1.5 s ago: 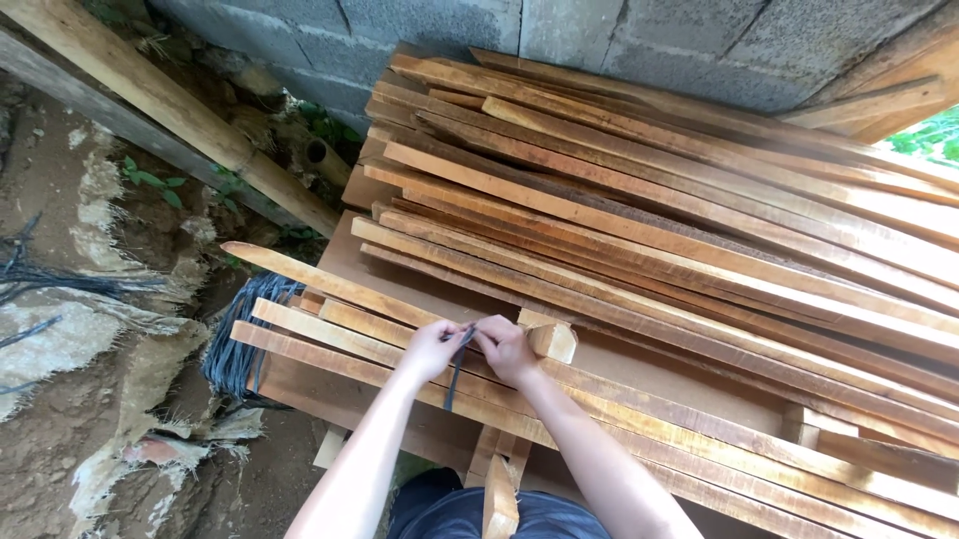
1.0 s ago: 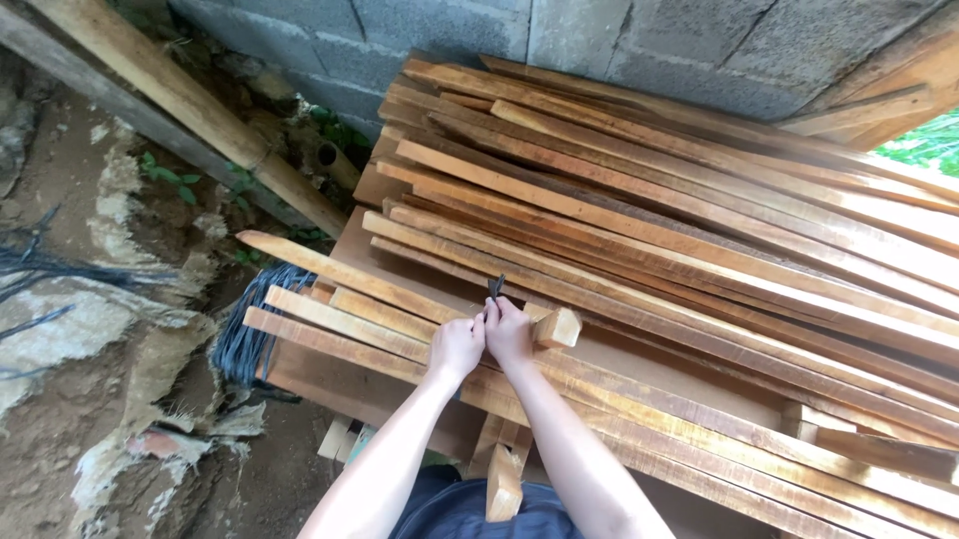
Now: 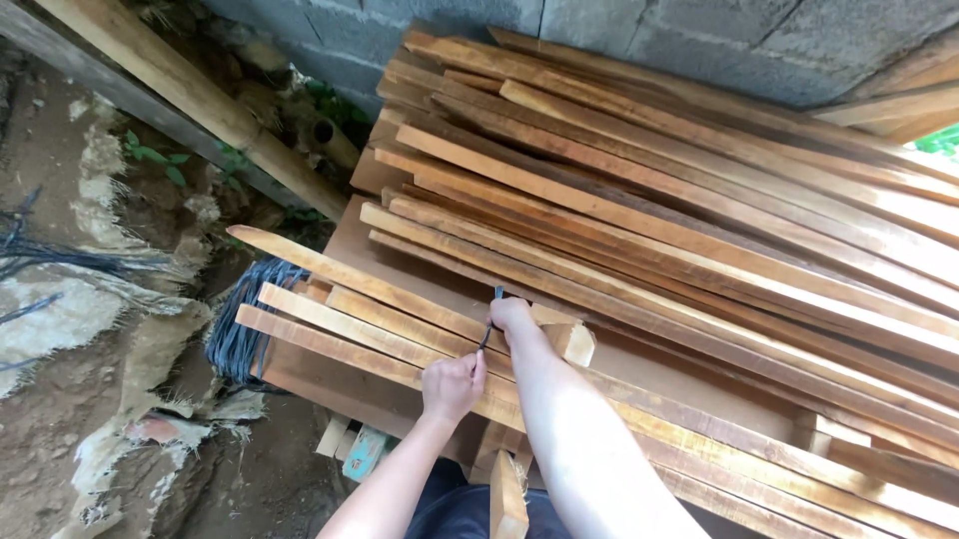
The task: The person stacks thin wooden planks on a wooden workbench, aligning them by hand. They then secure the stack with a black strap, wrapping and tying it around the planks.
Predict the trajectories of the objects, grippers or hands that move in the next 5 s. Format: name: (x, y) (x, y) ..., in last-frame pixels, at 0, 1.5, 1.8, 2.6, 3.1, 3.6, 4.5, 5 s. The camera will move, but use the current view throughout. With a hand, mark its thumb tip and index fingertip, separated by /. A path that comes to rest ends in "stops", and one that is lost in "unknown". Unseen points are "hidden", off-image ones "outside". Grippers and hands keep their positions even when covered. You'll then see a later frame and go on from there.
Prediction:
black plastic strap: (487, 334) (479, 345) (479, 334) (479, 335) (488, 344) (492, 354) stops
left hand: (481, 353)/(473, 375) (487, 355)/(473, 374) (475, 329)/(475, 326) (473, 328)/(469, 338) (483, 354)/(475, 380) (485, 361)/(480, 389) stops
right hand: (491, 307)/(488, 313) (489, 331)/(491, 327) (486, 313)/(488, 322) (488, 324)/(490, 323) (494, 317)/(490, 324) (495, 328)/(494, 340) (494, 321)/(495, 329) (499, 322)/(497, 332)

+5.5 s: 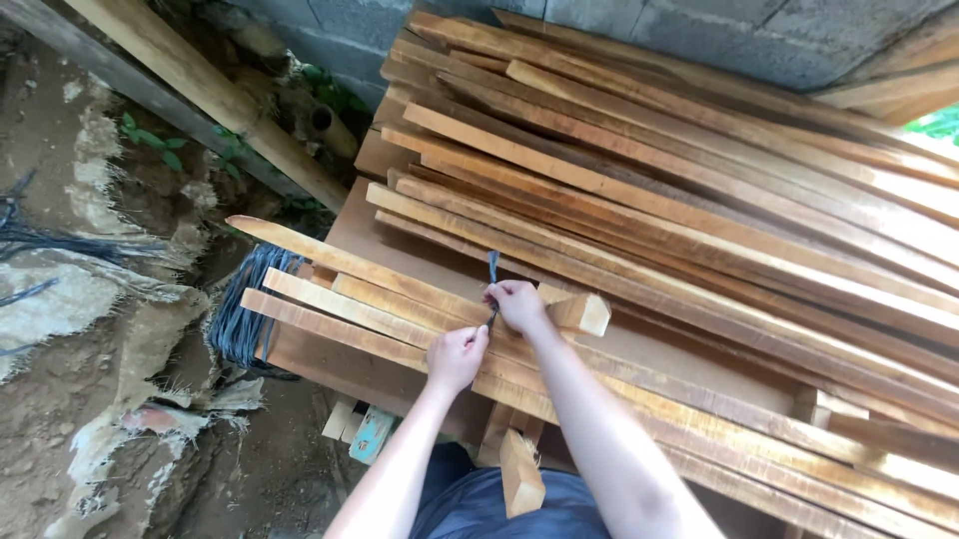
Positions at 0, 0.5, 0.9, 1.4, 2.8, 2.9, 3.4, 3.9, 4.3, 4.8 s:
black plastic strap: (493, 311) (495, 310) (496, 305) (494, 302) (491, 311) (490, 311) (493, 314) (492, 316) (492, 311) (486, 291)
left hand: (485, 328)/(476, 350) (485, 261)/(475, 265) (484, 261)/(475, 248) (486, 296)/(485, 297) (491, 298)/(487, 298) (489, 298)/(487, 300) (475, 297)/(474, 295) (478, 287)/(469, 282) (474, 291)/(458, 285) (496, 304)/(493, 302)
right hand: (492, 288)/(487, 298) (491, 280)/(489, 298) (494, 288)/(488, 296) (491, 283)/(489, 292) (496, 308)/(493, 306) (495, 308)/(495, 302) (505, 319)/(502, 310) (509, 329)/(502, 316) (490, 290)/(490, 290) (483, 276)/(478, 283)

